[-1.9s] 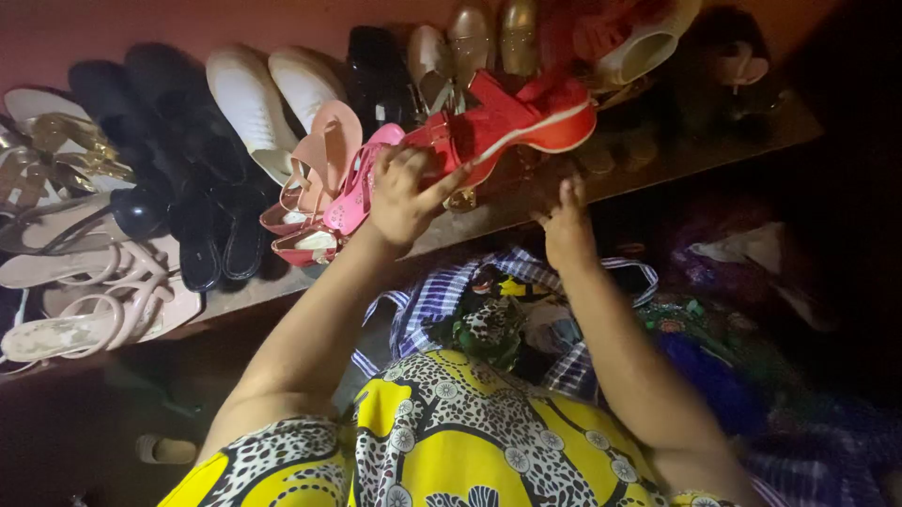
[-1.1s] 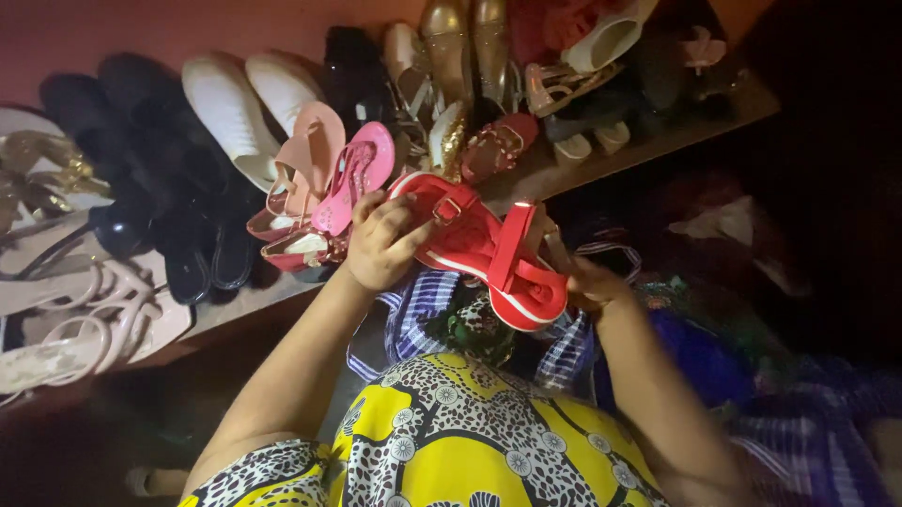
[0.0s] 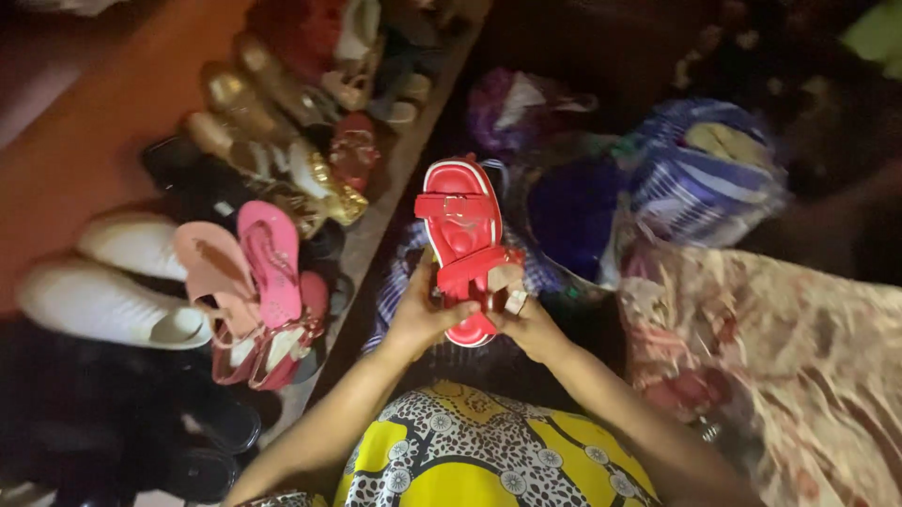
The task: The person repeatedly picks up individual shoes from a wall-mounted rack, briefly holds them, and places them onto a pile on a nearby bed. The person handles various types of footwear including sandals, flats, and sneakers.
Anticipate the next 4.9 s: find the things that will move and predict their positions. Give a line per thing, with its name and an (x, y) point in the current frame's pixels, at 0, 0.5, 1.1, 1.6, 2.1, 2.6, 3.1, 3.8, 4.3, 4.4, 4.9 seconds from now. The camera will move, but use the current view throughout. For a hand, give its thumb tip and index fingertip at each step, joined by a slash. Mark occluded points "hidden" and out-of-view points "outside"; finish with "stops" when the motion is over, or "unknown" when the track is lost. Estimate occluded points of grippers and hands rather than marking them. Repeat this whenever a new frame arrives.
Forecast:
red buckle sandal with white trim: (465, 248) (614, 318) outside outside (803, 475) (757, 478) (750, 443) outside outside outside (724, 463)
left hand: (473, 307)/(443, 241) (580, 361)/(570, 301) outside outside (731, 498)/(775, 464) (674, 465)/(730, 446) (686, 442)/(706, 422) outside outside outside (709, 464)/(695, 461)
right hand: (490, 314)/(484, 287) (634, 408)/(640, 355) outside outside (755, 486)/(760, 453) (805, 472)/(829, 447) outside outside outside outside (723, 479)/(717, 468)

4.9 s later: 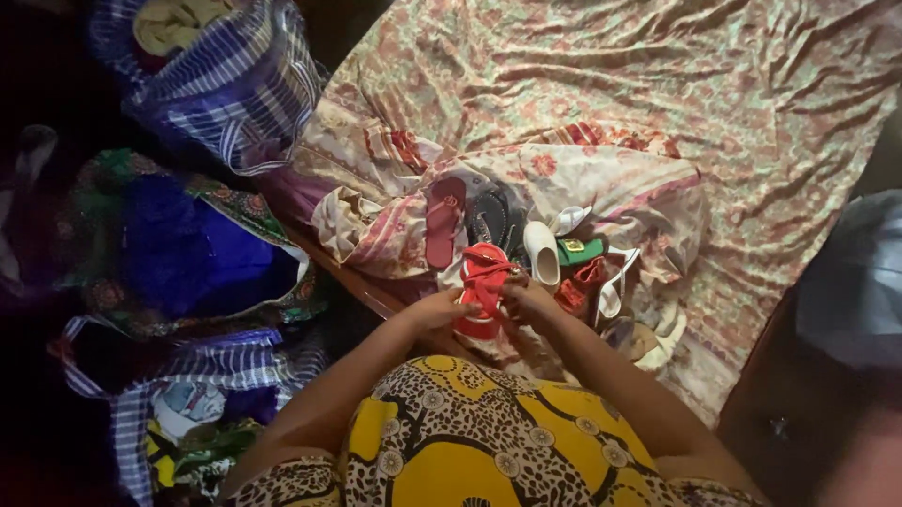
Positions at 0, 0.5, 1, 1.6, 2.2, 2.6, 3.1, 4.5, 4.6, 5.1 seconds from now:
red buckle sandal with white trim: (483, 287) (461, 270) (457, 257) stops
left hand: (478, 305)/(478, 297) (464, 277)/(457, 269) (469, 267)/(469, 265) (457, 278)/(483, 278) outside/(291, 465) outside outside outside outside outside
right hand: (496, 290)/(487, 287) (492, 284)/(496, 262) (499, 286)/(498, 284) (523, 317)/(493, 293) (350, 478)/(313, 460) outside outside outside outside outside

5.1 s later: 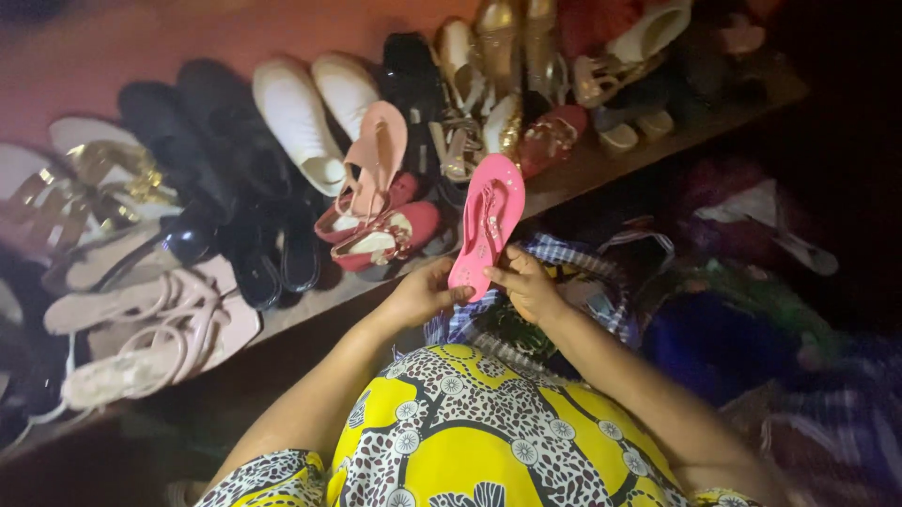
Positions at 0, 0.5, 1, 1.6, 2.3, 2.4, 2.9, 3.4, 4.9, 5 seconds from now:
pink flip-flop: (488, 225) (516, 247) (576, 384) outside outside outside outside outside hidden hidden
left hand: (472, 292)/(471, 280) (478, 297)/(488, 290) (514, 409)/(525, 406) outside outside outside outside outside (520, 311)/(539, 307) (502, 298)/(521, 292)
right hand: (488, 270)/(482, 251) (496, 291)/(502, 260) (533, 417)/(560, 383) outside outside outside outside outside (561, 335)/(543, 310) (545, 315)/(525, 293)

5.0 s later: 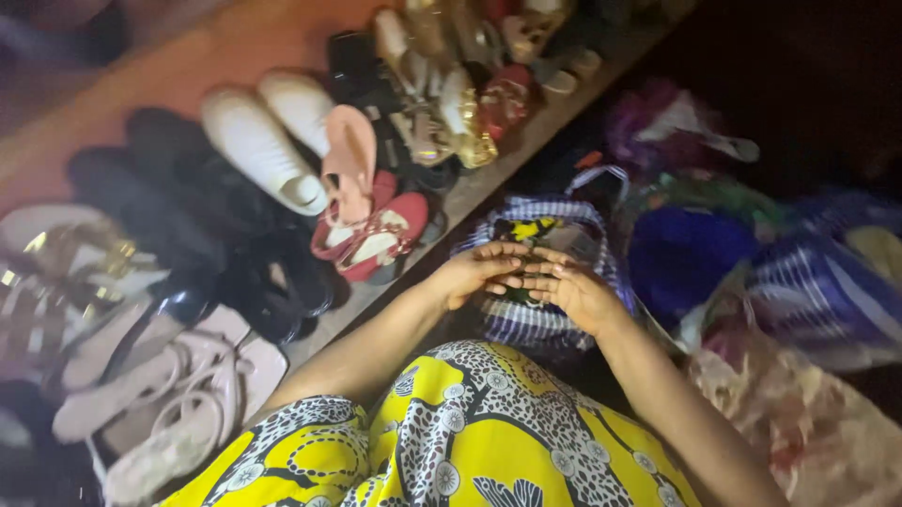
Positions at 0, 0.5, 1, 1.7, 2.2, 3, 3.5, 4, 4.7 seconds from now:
peach thong sandal: (350, 163) (350, 163) (350, 163) (349, 158) (332, 148) (433, 240) (451, 263) (496, 242) (629, 389)
left hand: (515, 263)/(527, 253) (445, 283)/(447, 266) (371, 344)/(367, 322) (345, 209)/(331, 192) (344, 210)/(338, 193) (436, 285)/(428, 272) (473, 290)/(465, 273) (489, 258)/(495, 241) (593, 383)/(607, 366)
right hand: (558, 265)/(531, 252) (486, 258)/(460, 259) (410, 278)/(391, 282) (385, 203)/(378, 193) (378, 209)/(370, 191) (456, 281)/(443, 268) (479, 292)/(466, 269) (502, 273)/(503, 255) (605, 405)/(604, 403)

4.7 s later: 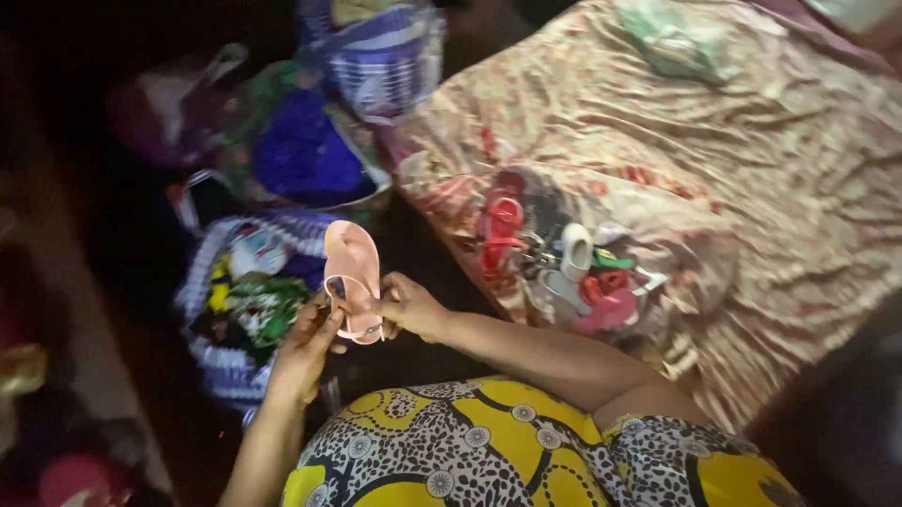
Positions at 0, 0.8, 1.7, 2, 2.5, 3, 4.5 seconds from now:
peach thong sandal: (354, 280) (621, 283) (629, 347) (637, 349) (654, 342) hidden hidden
left hand: (337, 314)/(335, 290) (589, 289)/(593, 283) (614, 342)/(613, 345) (618, 354)/(618, 351) (638, 325)/(637, 328) (583, 278)/(590, 280) (197, 333)/(198, 315)
right hand: (369, 301)/(375, 296) (622, 302)/(608, 299) (618, 355)/(615, 363) (626, 364)/(626, 373) (642, 346)/(631, 345) (647, 302)/(613, 308) (224, 295)/(208, 317)

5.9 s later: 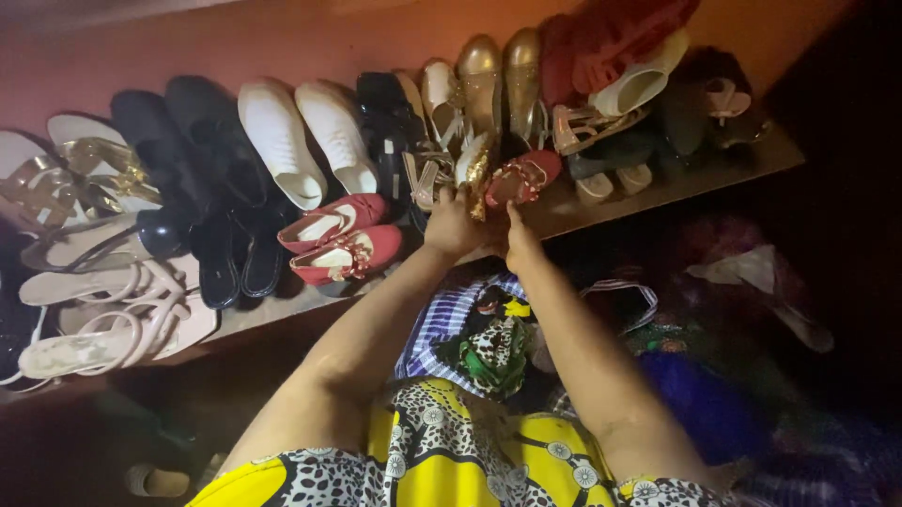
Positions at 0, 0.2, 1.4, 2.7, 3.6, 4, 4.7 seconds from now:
gold glitter flat shoe: (474, 172) (471, 168) (417, 266) (395, 269) (351, 257) (223, 223) (228, 240)
red flat shoe with beaded strap: (523, 179) (523, 179) (504, 223) (423, 302) (406, 309) (322, 256) (343, 252)
left hand: (498, 230)/(463, 187) (481, 218)/(456, 178) (397, 306)/(405, 287) (364, 297)/(381, 284) (332, 293)/(356, 276) (224, 265)/(243, 240) (226, 283)/(238, 257)
right hand: (511, 202)/(489, 210) (507, 202)/(487, 216) (498, 252)/(488, 244) (438, 330)/(435, 322) (413, 361)/(429, 341) (363, 291)/(360, 283) (377, 288)/(380, 286)

